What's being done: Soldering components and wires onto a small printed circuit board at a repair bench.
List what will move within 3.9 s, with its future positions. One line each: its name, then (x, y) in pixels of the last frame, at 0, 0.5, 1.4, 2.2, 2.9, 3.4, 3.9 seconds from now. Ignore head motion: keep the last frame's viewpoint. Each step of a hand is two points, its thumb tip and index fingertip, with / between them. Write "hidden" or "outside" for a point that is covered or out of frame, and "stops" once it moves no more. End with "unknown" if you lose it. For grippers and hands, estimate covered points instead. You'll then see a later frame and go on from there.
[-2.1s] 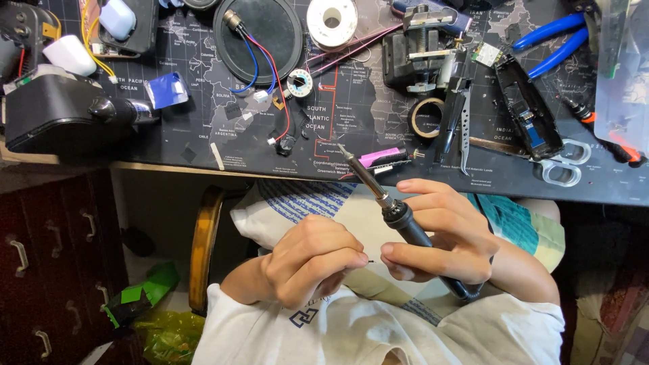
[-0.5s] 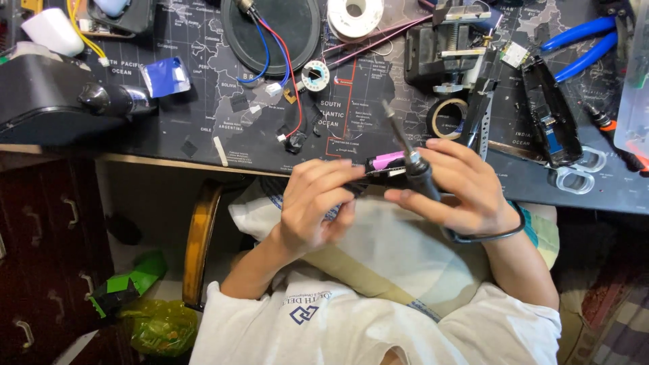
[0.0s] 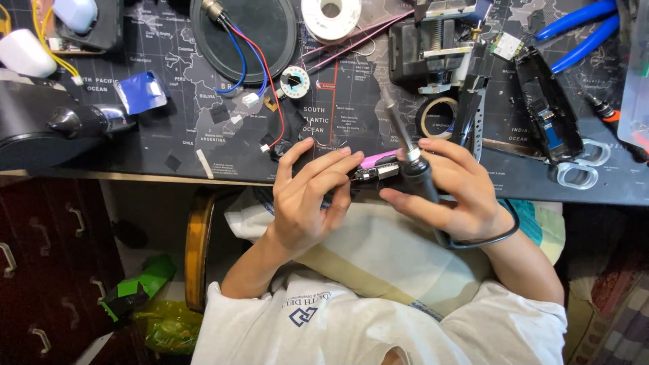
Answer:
black soldering iron: (417, 175) (402, 161) (402, 172) (401, 183) (456, 193) (460, 221) (449, 236)
small circuit board with pink battery: (380, 167) (377, 164) (377, 176) (376, 184) (389, 182) stops
short thin red wire: (352, 179) (351, 176) hidden (356, 186) (357, 188) (358, 192) (359, 195)
left hand: (346, 179)/(348, 182) (346, 175)/(349, 174) (349, 176)/(351, 180) (350, 193)/(353, 193) (344, 191)/(348, 189) stops
right hand: (389, 187)/(395, 200) (387, 178)/(380, 184) (391, 190)/(384, 195) (381, 192)/(381, 201) (461, 232)/(451, 212) (475, 229)/(477, 223) (455, 241)/(459, 238)

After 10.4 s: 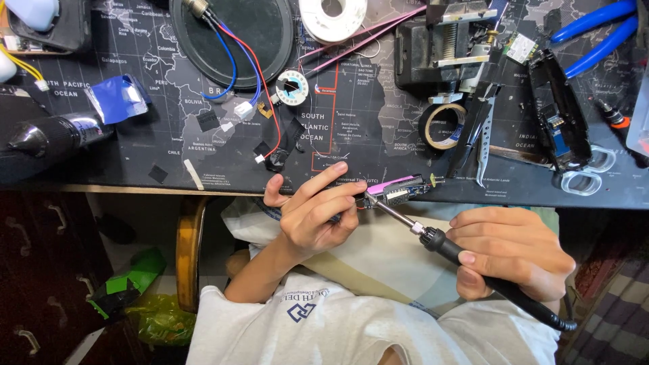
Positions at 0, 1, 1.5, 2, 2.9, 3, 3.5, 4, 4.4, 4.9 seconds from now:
black soldering iron: (458, 255) (458, 257) (480, 246) (416, 211) (454, 252) (472, 269) (571, 328) outside outside outside
small circuit board with pink battery: (396, 191) (395, 190) (394, 193) (384, 196) (410, 234) (420, 238) (439, 230) (371, 179) (374, 136) (392, 152)
short thin red wire: (361, 207) (362, 207) (361, 208) (356, 209) (387, 235) hidden hidden hidden hidden hidden
left hand: (346, 199)/(350, 202) (345, 199)/(351, 202) (347, 201)/(352, 203) (358, 212)/(351, 200) (372, 252)/(360, 219) (383, 250)/(385, 213) (399, 202)/(410, 178) (358, 200)/(348, 150) (364, 134)/(379, 106) (377, 158)/(389, 133)
right hand: (465, 261)/(469, 258) (465, 260)/(468, 260) (495, 276)/(503, 254) (383, 221)/(399, 231) (397, 240)/(424, 256) (404, 248)/(436, 266) (467, 296)/(490, 297) outside outside outside

